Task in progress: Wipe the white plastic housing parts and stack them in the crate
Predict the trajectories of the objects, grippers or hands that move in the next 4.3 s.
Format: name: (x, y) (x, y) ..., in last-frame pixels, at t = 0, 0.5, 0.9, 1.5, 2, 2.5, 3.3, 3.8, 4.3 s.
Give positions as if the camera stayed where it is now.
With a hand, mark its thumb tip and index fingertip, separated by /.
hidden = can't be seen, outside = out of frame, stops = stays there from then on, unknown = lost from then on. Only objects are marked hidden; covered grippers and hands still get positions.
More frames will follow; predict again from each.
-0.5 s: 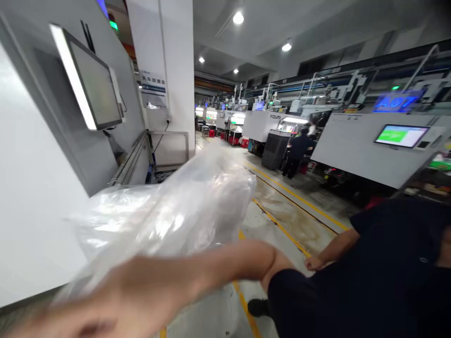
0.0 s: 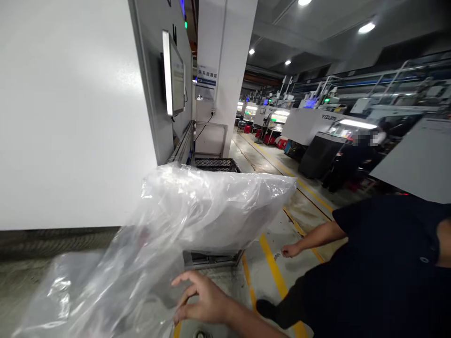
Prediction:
right hand: (168, 335)/(168, 290) outside unknown

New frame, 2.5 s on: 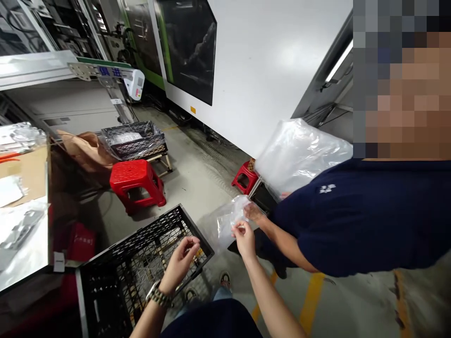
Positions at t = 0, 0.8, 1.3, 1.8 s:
large clear plastic bag: (225, 222) (239, 157) (239, 157) hidden
left hand: (200, 244)/(199, 243) (218, 270)/(216, 266) (283, 265)/(279, 258) (280, 233)/(275, 228)
right hand: (228, 227)/(233, 229) (232, 284)/(225, 279) (286, 268)/(279, 263) (289, 233)/(283, 229)

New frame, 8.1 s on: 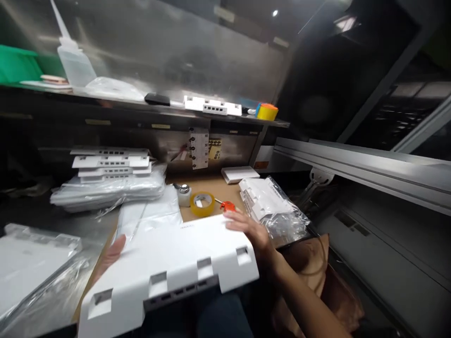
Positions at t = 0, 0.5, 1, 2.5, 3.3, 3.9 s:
white plastic housing: (173, 266) (161, 262) (173, 256) (96, 284) (103, 266) (108, 264)
small white wiping cloth: (203, 200) (203, 200) (203, 200) (197, 200) (194, 180) (190, 186)
right hand: (238, 238)/(230, 228) (220, 230)/(211, 219) (225, 229)/(216, 218) (194, 201)/(199, 200) (185, 182)/(190, 179) (183, 194)/(183, 187)

